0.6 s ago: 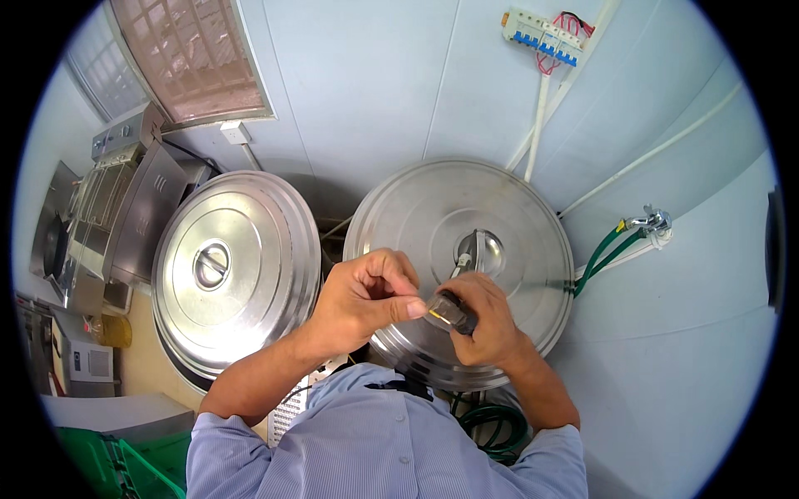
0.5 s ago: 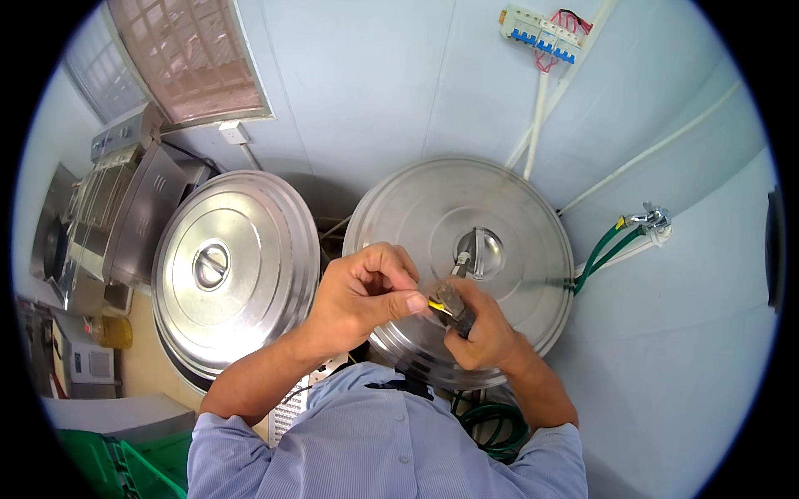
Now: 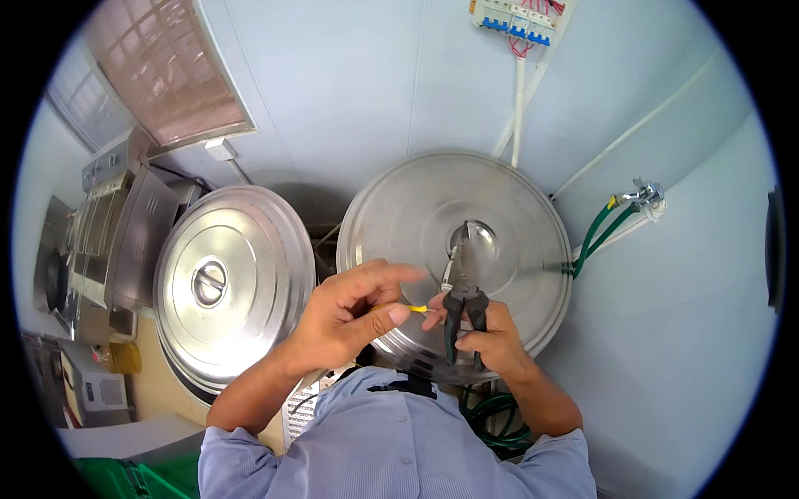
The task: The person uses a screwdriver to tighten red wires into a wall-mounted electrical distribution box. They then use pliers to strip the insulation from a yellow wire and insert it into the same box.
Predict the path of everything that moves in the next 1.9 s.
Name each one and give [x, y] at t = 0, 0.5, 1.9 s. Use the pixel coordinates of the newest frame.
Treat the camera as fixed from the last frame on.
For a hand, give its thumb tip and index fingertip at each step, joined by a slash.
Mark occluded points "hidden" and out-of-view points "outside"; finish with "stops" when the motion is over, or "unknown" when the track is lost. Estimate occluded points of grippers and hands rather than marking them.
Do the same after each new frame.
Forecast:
black-handled pliers: [466, 297] [465, 276] [526, 286]
yellow wire: [417, 308] hidden [509, 239]
left hand: [405, 314]/[412, 294] [424, 287]/[438, 278] [503, 221]/[502, 231]
right hand: [461, 342]/[437, 304] [437, 286]/[434, 263] [522, 317]/[512, 280]

